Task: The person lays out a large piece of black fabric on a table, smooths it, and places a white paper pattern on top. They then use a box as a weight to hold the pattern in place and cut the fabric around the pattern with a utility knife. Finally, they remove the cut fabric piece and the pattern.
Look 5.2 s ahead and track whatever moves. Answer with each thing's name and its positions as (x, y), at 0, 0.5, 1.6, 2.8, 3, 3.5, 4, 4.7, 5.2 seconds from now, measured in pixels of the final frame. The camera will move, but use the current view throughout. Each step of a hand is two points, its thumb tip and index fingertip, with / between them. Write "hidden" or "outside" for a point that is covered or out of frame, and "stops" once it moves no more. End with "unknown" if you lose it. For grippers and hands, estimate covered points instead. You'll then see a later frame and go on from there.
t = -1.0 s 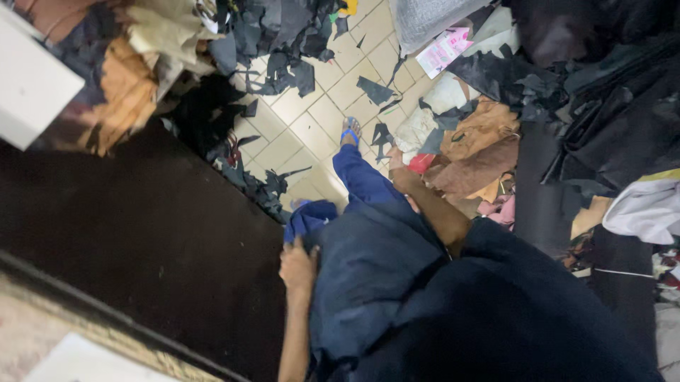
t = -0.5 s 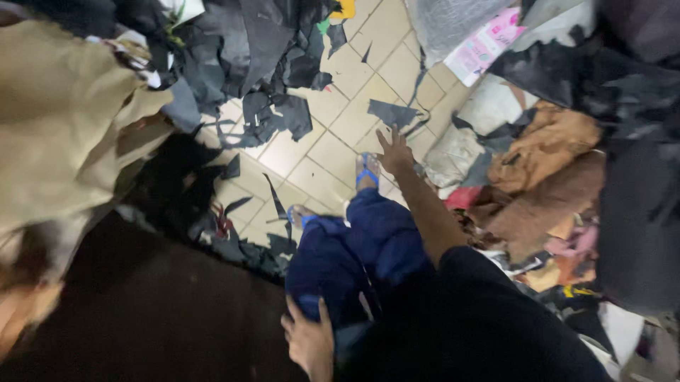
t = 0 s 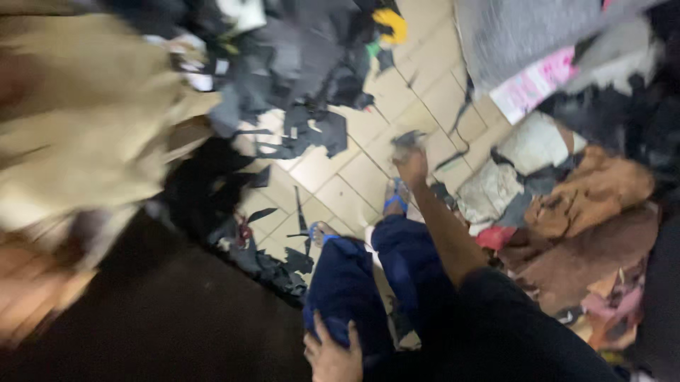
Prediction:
small black leather scrap: (408, 142) (324, 366) outside outside outside outside outside outside outside
left hand: (352, 319)/(312, 306) outside outside outside outside outside outside outside outside
right hand: (377, 150)/(397, 134) outside outside outside outside outside outside outside outside

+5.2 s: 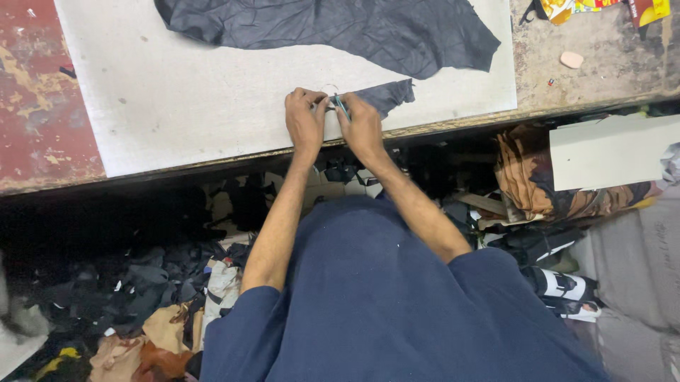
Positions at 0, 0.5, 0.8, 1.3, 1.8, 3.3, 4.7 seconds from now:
small black leather scrap: (379, 100) (373, 105) (382, 103) (474, 81) (460, 89) (459, 90) (460, 83)
teal utility knife: (342, 106) (363, 173) (468, 81) (537, 53) stops
left hand: (328, 101)/(326, 97) (333, 99)/(327, 95) (363, 102)/(354, 94) (459, 86)/(459, 77) (440, 114)/(449, 96) (449, 114)/(446, 87) (446, 97)/(437, 69)
right hand: (336, 108)/(342, 99) (363, 168)/(364, 159) (462, 90)/(472, 77) (491, 78)/(475, 67) (465, 116)/(457, 104) (455, 113)/(461, 108) (463, 93)/(470, 77)

